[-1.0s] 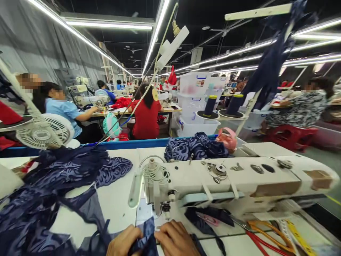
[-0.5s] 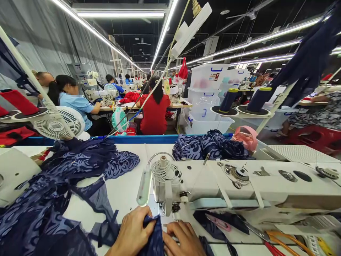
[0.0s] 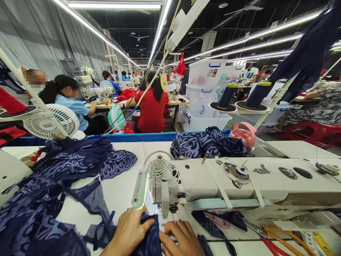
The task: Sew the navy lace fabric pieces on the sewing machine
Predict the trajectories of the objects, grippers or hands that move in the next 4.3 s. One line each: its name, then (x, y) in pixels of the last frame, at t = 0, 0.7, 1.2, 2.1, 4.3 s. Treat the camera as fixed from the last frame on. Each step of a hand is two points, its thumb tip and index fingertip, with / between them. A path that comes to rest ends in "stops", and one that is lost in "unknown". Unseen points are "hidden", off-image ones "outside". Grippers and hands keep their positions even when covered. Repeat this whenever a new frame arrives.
navy lace garment piece: (150, 236) (145, 229) (141, 225) (142, 223) (137, 217)
left hand: (148, 219)/(148, 216) (159, 247)/(157, 222) (157, 228)/(160, 214) (158, 225)/(160, 213) (156, 228)/(161, 218)
right hand: (165, 237)/(163, 239) (170, 231)/(157, 212) (178, 224)/(171, 226) (180, 216)/(173, 203) (162, 234)/(163, 235)

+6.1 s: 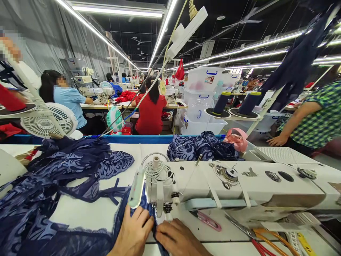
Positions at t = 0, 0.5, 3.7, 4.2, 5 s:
navy lace garment piece: (133, 213) (136, 212) (136, 214) (131, 214) (123, 220)
left hand: (144, 219)/(154, 218) (148, 221)/(155, 217) (143, 223)/(150, 219) (148, 226)/(152, 220) (147, 227)/(153, 221)
right hand: (160, 249)/(157, 236) (160, 230)/(158, 233) (153, 237)/(151, 229) unknown

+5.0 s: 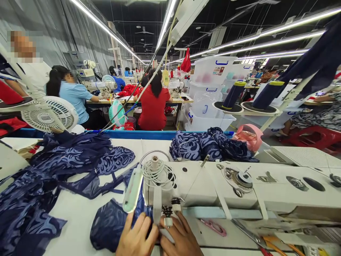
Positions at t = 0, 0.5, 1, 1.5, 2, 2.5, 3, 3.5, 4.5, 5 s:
navy lace garment piece: (120, 219) (117, 218) (115, 203) (114, 211) (114, 207) (119, 207) (114, 202) (117, 212) (112, 212) (112, 210)
left hand: (145, 228)/(151, 222) (145, 228)/(152, 222) (145, 217)/(153, 211) (143, 223)/(152, 217) (144, 220)/(157, 212) (85, 229)/(102, 223) (145, 219)/(151, 211) (142, 217)/(144, 215) (144, 215)/(150, 215) unknown

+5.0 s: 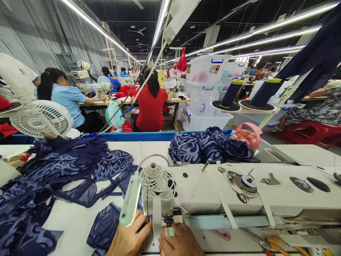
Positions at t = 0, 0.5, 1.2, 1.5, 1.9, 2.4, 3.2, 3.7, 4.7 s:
right hand: (160, 236)/(159, 240) (165, 237)/(155, 228) (164, 237)/(153, 225) (161, 238)/(150, 223) (159, 241)/(150, 223) (163, 234)/(153, 221) (162, 235)/(152, 226) (165, 237)/(153, 226) (167, 231)/(156, 220)

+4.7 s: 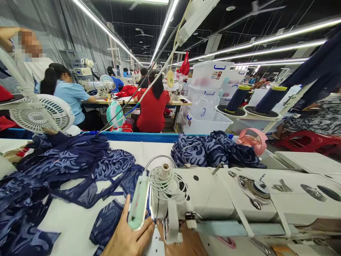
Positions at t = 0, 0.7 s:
right hand: (170, 236)/(158, 224) (181, 229)/(172, 216)

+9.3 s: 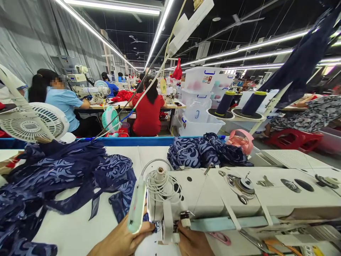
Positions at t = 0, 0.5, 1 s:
left hand: (148, 231)/(154, 227) (143, 243)/(152, 232) (140, 238)/(152, 230)
right hand: (182, 236)/(169, 233) (178, 238)/(167, 241) (169, 241)/(155, 230)

